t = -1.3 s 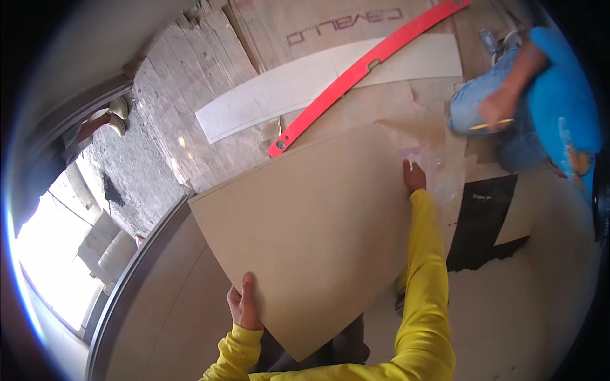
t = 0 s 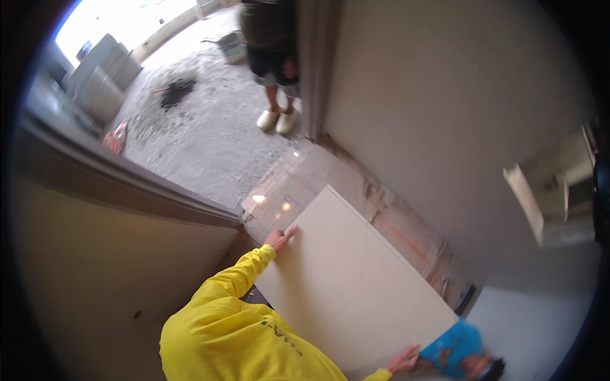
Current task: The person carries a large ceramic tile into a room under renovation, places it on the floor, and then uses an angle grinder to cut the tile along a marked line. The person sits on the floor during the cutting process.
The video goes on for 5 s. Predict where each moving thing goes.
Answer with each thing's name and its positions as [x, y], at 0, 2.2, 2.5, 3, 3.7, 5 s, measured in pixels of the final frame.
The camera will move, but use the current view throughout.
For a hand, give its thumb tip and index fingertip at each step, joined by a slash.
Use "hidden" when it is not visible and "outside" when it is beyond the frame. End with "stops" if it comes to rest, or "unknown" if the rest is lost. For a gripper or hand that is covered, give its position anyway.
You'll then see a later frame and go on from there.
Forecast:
large beige ceramic tile: [348, 281] [103, 146] [88, 189] [71, 245] [87, 340] outside
left hand: [295, 226]/[283, 245] [122, 217]/[132, 216] [123, 252]/[129, 250] [106, 298]/[113, 298] [127, 363]/[133, 355] outside
right hand: [416, 345]/[414, 345] [92, 99]/[99, 102] [69, 146]/[76, 148] [49, 207]/[55, 207] [61, 322]/[65, 322] unknown

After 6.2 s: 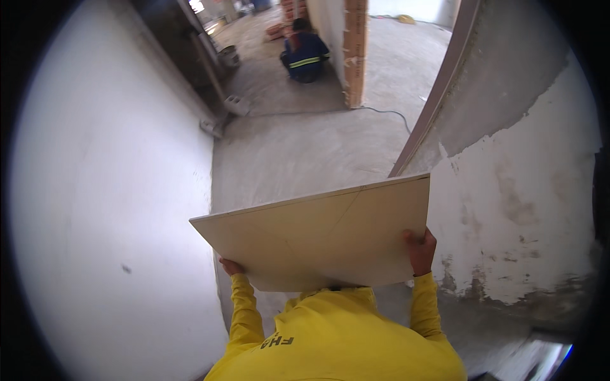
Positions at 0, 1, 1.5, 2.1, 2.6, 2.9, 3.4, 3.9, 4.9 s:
large beige ceramic tile: [319, 238] [353, 84] [416, 69] [445, 47] [451, 33] [447, 24] [452, 19] [462, 20] [458, 49]
left hand: [216, 257]/[226, 253] [279, 74]/[285, 79] [365, 44]/[364, 50] [407, 27]/[409, 36] [414, 16]/[413, 23] [411, 13]/[410, 19] [424, 5]/[423, 10] [437, 6]/[436, 10] [463, 45]/[460, 46]
right hand: [404, 232]/[408, 228] [409, 88]/[413, 96] [459, 91]/[461, 101] [477, 63]/[477, 70] [475, 40]/[475, 46] [470, 28]/[471, 32] [472, 25]/[472, 29] [479, 26]/[479, 29] [455, 53]/[452, 54]

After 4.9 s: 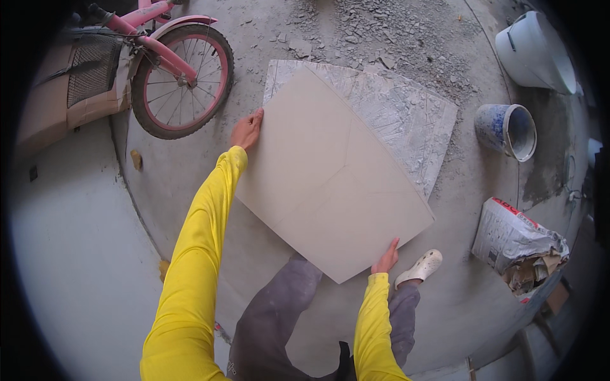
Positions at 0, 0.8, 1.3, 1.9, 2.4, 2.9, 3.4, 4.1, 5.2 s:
left hand: [260, 110]/[256, 121] [260, 122]/[249, 135] [254, 126]/[243, 142] [246, 141]/[240, 161] [254, 119]/[246, 135] [250, 123]/[244, 137] [248, 115]/[242, 130] [257, 129]/[232, 120] [326, 362]/[305, 334]
right hand: [399, 239]/[389, 239] [395, 225]/[389, 238] [392, 224]/[386, 239] [390, 228]/[387, 241] [385, 226]/[379, 234] [377, 227]/[371, 233] [379, 221]/[378, 230] [379, 220]/[382, 230] [410, 351]/[427, 323]

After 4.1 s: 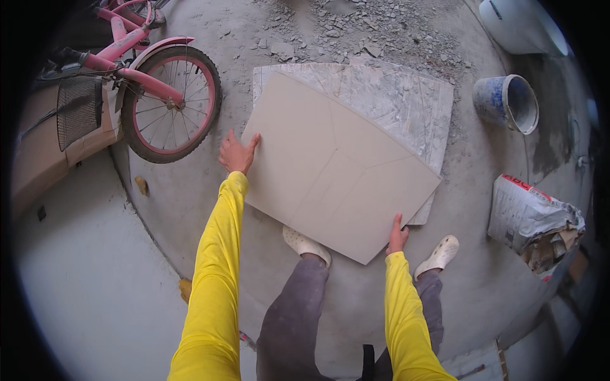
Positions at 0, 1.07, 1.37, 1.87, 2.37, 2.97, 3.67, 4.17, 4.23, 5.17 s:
left hand: [261, 138]/[232, 133] [361, 369]/[338, 343] [399, 373]/[392, 347] [378, 365]/[368, 350] [435, 353]/[426, 342] [511, 317]/[505, 305] unknown
right hand: [400, 215]/[404, 224] [445, 346]/[459, 315] [460, 359]/[457, 342] [462, 362]/[459, 354] [483, 354]/[481, 349] [518, 337]/[515, 334] [556, 304]/[552, 302] [578, 283]/[575, 282] [581, 278]/[578, 277] unknown

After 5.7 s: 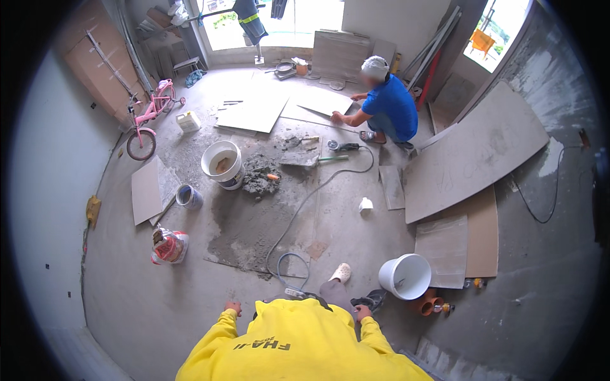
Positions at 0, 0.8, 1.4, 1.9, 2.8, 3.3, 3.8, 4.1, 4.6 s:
corded angle grinder: [344, 147] [344, 147] [344, 147] [344, 147] [344, 147] [344, 147] [341, 148] [339, 149] [366, 150]
left hand: [241, 302]/[240, 306] [314, 254]/[310, 256] [323, 220]/[319, 223] [303, 193]/[304, 196] [322, 178]/[320, 184] [367, 196]/[349, 198] [378, 180]/[360, 182] [378, 177]/[361, 180] [379, 187]/[363, 190]
right hand: [352, 312]/[355, 307] [383, 291]/[382, 291] [397, 234]/[397, 236] [379, 192]/[380, 192] [375, 177]/[376, 179] [377, 162]/[378, 162] [349, 154]/[346, 146] [345, 154]/[342, 148] [368, 155]/[372, 155]

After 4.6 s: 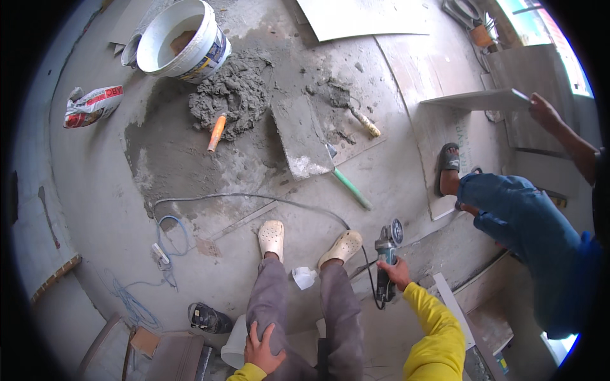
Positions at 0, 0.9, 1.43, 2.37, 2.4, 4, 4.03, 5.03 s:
left hand: [285, 354]/[272, 327] [354, 286]/[345, 290] unknown

